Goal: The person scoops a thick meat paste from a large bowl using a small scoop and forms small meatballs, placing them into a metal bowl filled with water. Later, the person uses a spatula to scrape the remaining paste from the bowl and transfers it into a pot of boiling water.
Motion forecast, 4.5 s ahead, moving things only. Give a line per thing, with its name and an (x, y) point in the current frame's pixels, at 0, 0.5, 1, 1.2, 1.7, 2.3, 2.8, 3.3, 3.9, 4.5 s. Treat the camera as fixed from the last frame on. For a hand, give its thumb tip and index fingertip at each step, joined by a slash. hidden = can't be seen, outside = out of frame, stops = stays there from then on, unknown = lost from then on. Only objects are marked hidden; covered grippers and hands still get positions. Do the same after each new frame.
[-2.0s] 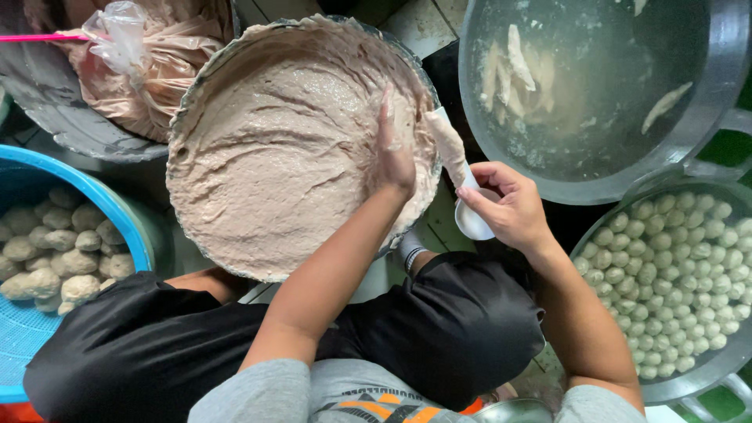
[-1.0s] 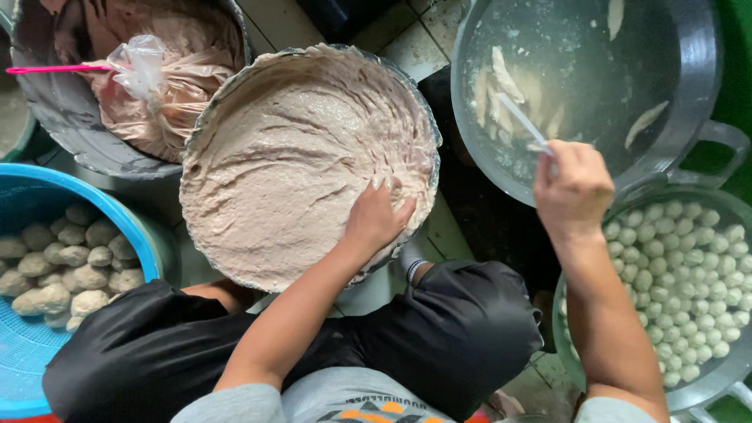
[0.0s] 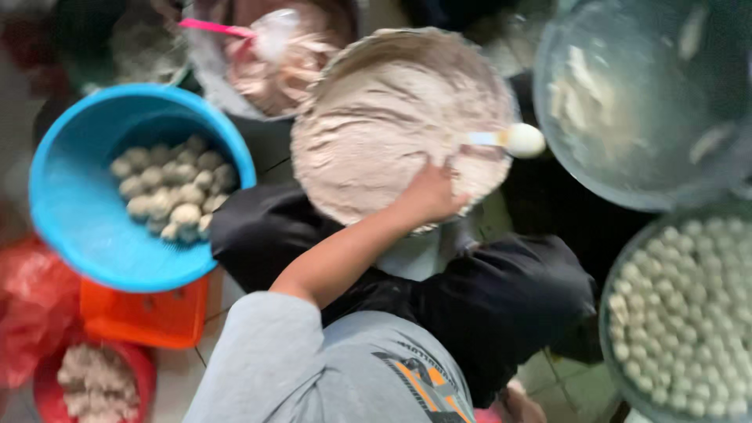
wire skimmer with wooden handle: hidden hidden hidden outside outside outside (525, 114) (362, 167) (168, 230) (144, 210)
scoopful of meatballs: hidden hidden hidden hidden hidden outside hidden hidden outside (64, 319)
left hand: (466, 196)/(446, 155) (438, 258)/(441, 213) (422, 281)/(419, 249) (418, 294)/(411, 263) (418, 293)/(410, 265) (417, 280)/(410, 252) (422, 251)/(424, 235) (424, 271)/(434, 234) (437, 272)/(445, 245) (430, 273)/(438, 253)

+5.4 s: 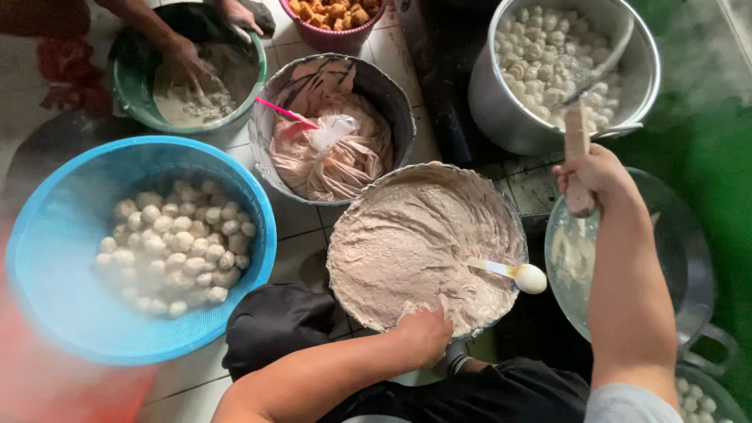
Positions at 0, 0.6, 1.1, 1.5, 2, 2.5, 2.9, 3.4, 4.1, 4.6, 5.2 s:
wire skimmer with wooden handle: (576, 108) (560, 108) (576, 115) (558, 132) (334, 167) (258, 186) (419, 123) (600, 119) (552, 105) (577, 117) (590, 111)
scoopful of meatballs: hidden (552, 47) (575, 51) (500, 40) (215, 102) (100, 199) hidden hidden hidden hidden hidden
scoopful of meatballs: hidden hidden hidden hidden hidden hidden hidden hidden (537, 55) (568, 54) (584, 42)
left hand: (437, 345)/(443, 324) (436, 343)/(438, 323) (433, 340)/(437, 318) (430, 339)/(437, 321) (432, 330)/(442, 308) (425, 336)/(438, 311) (423, 341)/(433, 313) (425, 329)/(431, 308) (419, 326)/(425, 311) (422, 330)/(431, 308) (422, 327)/(431, 304)
right hand: (566, 164)/(567, 157) (553, 180)/(553, 163) (563, 203)/(564, 181) (563, 273)/(562, 235) (435, 288)/(407, 232) (366, 258)/(334, 211) (492, 248)/(485, 196) (580, 190)/(592, 172) (552, 164)/(546, 157) (570, 189)/(566, 182) (578, 201)/(575, 199)

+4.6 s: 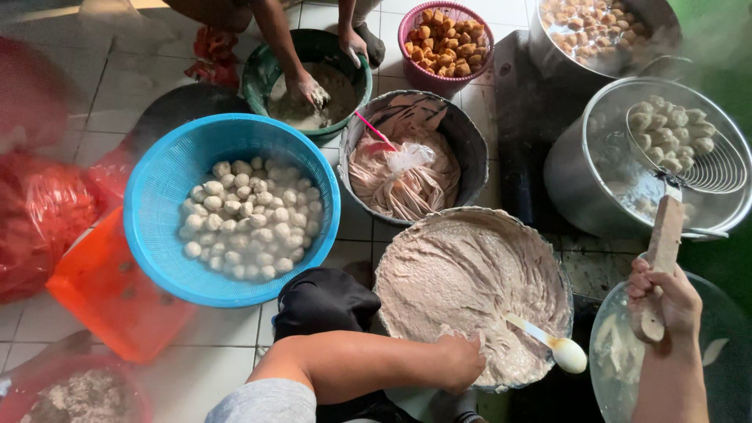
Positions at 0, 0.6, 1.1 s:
wire skimmer with wooden handle: (672, 197) (690, 195) (605, 193)
scoopful of meatballs: (671, 132) (693, 123) (583, 72)
right hand: (652, 272)/(648, 264) (660, 287)/(657, 284) (615, 362)/(612, 299)

